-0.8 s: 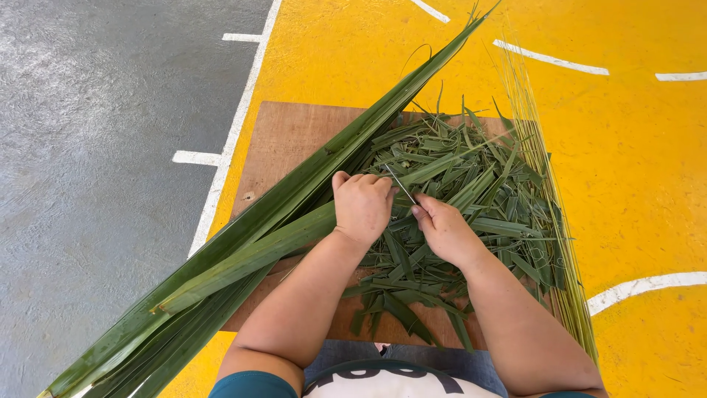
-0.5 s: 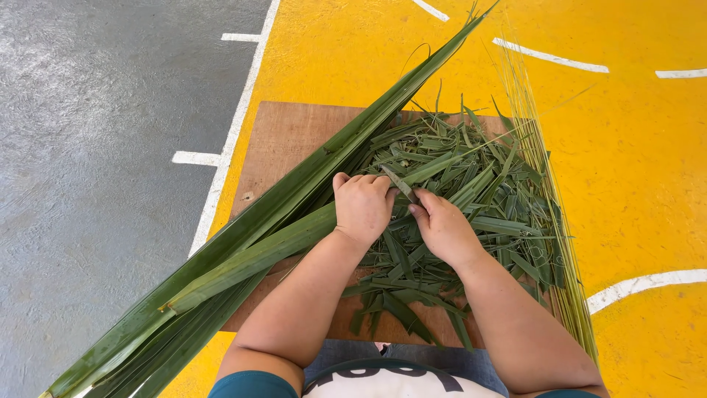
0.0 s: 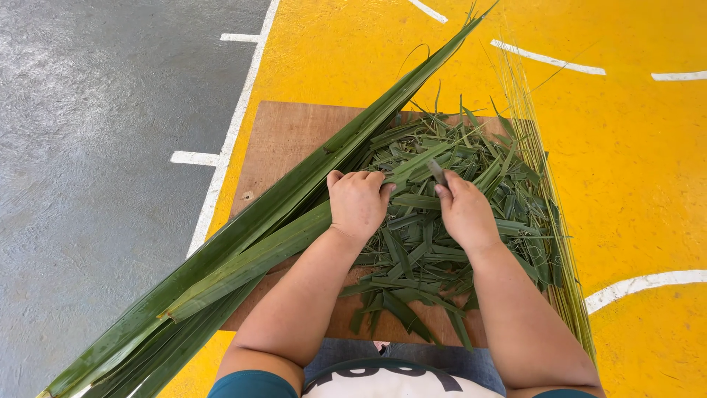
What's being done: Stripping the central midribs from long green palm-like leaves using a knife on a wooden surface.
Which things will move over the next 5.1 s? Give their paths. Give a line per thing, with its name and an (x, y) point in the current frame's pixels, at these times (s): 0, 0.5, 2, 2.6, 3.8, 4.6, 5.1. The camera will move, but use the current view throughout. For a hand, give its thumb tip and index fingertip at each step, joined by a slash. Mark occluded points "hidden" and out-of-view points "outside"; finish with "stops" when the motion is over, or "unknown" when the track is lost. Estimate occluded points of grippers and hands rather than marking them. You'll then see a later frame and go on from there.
small knife with a yellow handle: (444, 184) (491, 161) (411, 199) (412, 194) (417, 218) (420, 215) (414, 200)
single long green palm leaf: (314, 223) (312, 220) (325, 218) (335, 221) (326, 220) (355, 204) (355, 208)
left hand: (391, 187)/(380, 190) (386, 184)/(374, 186) (395, 195)/(399, 188) (402, 199)/(405, 197) (387, 184)/(381, 175) (401, 187)/(378, 193) (397, 187)/(382, 194)
right hand: (439, 188)/(444, 174) (482, 167)/(489, 160) (409, 206)/(403, 204) (413, 204)/(414, 209) (407, 212)/(394, 194) (415, 204)/(406, 193) (410, 211)/(407, 185)

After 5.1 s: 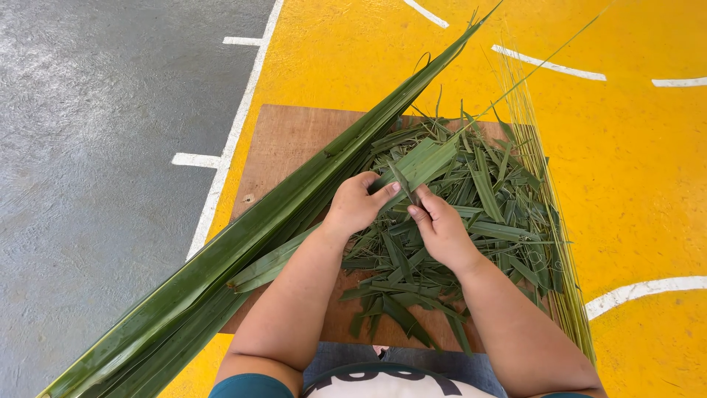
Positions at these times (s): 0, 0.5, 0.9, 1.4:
small knife with a yellow handle: (414, 200) (450, 173) (499, 163) (409, 208)
left hand: (398, 187)/(383, 194) (404, 191)/(389, 198) (390, 187)/(374, 183) (383, 187)/(375, 190)
right hand: (410, 211)/(408, 185) (445, 184)/(451, 160) (495, 163)/(511, 145) (409, 216)/(400, 204)

